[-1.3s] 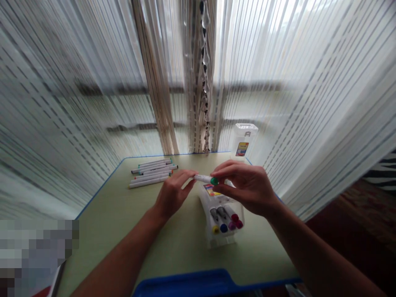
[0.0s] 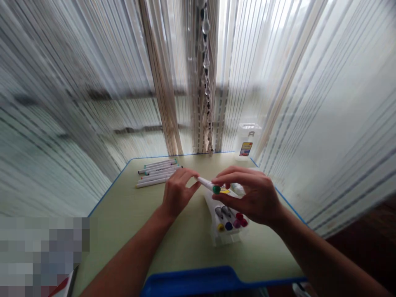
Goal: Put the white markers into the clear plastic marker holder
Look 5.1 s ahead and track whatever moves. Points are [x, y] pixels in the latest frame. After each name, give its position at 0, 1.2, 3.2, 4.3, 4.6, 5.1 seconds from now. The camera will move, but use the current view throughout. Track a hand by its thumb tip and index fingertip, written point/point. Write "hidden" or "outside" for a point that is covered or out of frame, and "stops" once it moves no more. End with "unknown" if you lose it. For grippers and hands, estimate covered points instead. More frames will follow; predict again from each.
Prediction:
white marker with green cap: [208, 184] [226, 182] hidden [234, 212] stops
left hand: [199, 180]/[198, 180] [201, 181]/[203, 174] stops
right hand: [213, 197]/[211, 186] [246, 194]/[242, 188] unknown

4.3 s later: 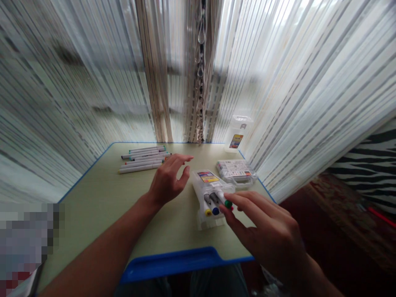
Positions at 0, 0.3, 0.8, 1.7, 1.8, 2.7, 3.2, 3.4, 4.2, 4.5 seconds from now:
white marker with green cap: [222, 197] [223, 196] [222, 196] [219, 192] [219, 192] [219, 190] [221, 183] [219, 177] hidden hidden
clear plastic marker holder with hinged lid: [210, 196] [210, 196] [210, 196] [210, 196] [210, 196] [213, 198] [216, 193] [212, 187] [194, 166] [196, 163]
left hand: [187, 167]/[193, 160] [187, 167]/[193, 161] [187, 167]/[193, 161] [188, 168]/[194, 163] [187, 169]/[194, 165] [204, 197]/[216, 175] [207, 211]/[217, 182] [206, 208]/[210, 177] [198, 184]/[185, 158] [195, 180]/[184, 156]
right hand: [228, 206]/[223, 200] [228, 204]/[223, 199] [226, 203]/[223, 199] [237, 206]/[235, 201] [246, 205]/[244, 202] [225, 213]/[217, 214] [240, 203]/[232, 212] [253, 189]/[239, 189] [225, 149]/[217, 149] [217, 145]/[209, 145]

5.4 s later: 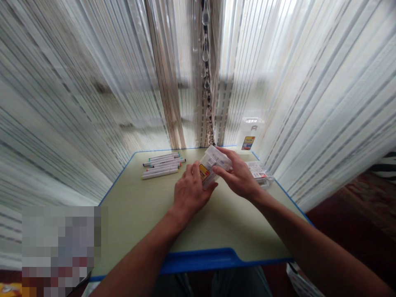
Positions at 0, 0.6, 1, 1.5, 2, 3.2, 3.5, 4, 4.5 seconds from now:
clear plastic marker holder with hinged lid: [210, 168] [215, 188] [217, 201] [217, 201] [216, 202] [217, 200] [217, 199] [215, 200] [213, 199]
left hand: [215, 182]/[198, 163] [210, 177]/[204, 156] [213, 187]/[213, 157] [214, 186]/[212, 159] [218, 179]/[213, 163] [215, 175]/[213, 167] [214, 175]/[213, 167] [215, 174]/[212, 169] [212, 173]/[212, 168]
right hand: [214, 167]/[215, 149] [221, 170]/[218, 157] [218, 180]/[213, 166] [222, 183]/[213, 165] [219, 183]/[212, 165] [215, 174]/[212, 165] [218, 174]/[213, 165] [216, 173]/[212, 166] [215, 170]/[211, 166]

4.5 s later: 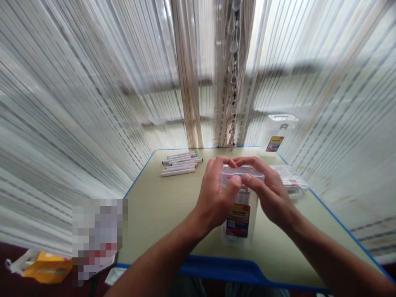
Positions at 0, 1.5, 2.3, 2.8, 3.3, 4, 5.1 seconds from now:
left hand: [237, 177]/[237, 172] [238, 175]/[236, 169] [234, 173]/[232, 166] [235, 175]/[233, 168] [233, 176]/[233, 168] [233, 175]/[233, 170] [237, 188]/[234, 171]
right hand: [240, 173]/[235, 168] [242, 173]/[236, 164] [237, 176]/[237, 158] [241, 174]/[238, 159] stops

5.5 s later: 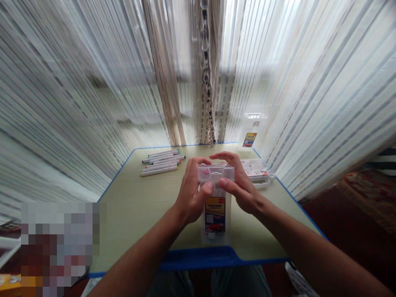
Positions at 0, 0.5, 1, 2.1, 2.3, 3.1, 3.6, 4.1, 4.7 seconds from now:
clear plastic marker holder with hinged lid: [215, 206] [215, 206] [216, 206] [216, 203] [216, 204] [205, 189] [210, 173] [211, 166] [209, 159]
left hand: [212, 183]/[210, 166] [212, 183]/[210, 166] [214, 187]/[211, 167] [212, 173]/[212, 168] [210, 172]/[212, 166] unknown
right hand: [216, 183]/[214, 158] [213, 188]/[215, 159] [217, 189]/[214, 158] [217, 173]/[214, 161] [217, 173]/[214, 161] [210, 194]/[205, 171] [215, 180]/[213, 162] [219, 169]/[212, 154] [205, 186]/[214, 155]

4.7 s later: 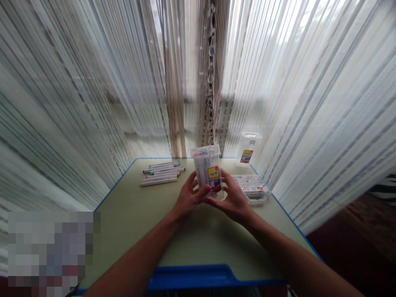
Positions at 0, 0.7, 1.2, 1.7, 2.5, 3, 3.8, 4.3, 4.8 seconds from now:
left hand: [210, 186]/[204, 170] [204, 178]/[209, 170] [206, 183]/[203, 167] [210, 186]/[205, 171] [206, 182]/[201, 169] [207, 182]/[199, 169] [212, 188]/[209, 180] [212, 189]/[202, 179] [208, 181]/[205, 180]
right hand: [204, 199]/[214, 169] [207, 200]/[216, 169] [211, 197]/[213, 169] [212, 193]/[212, 169] [216, 187]/[212, 171] [216, 184]/[212, 172] [215, 197]/[211, 178] [214, 186]/[211, 173] [220, 183]/[213, 176]

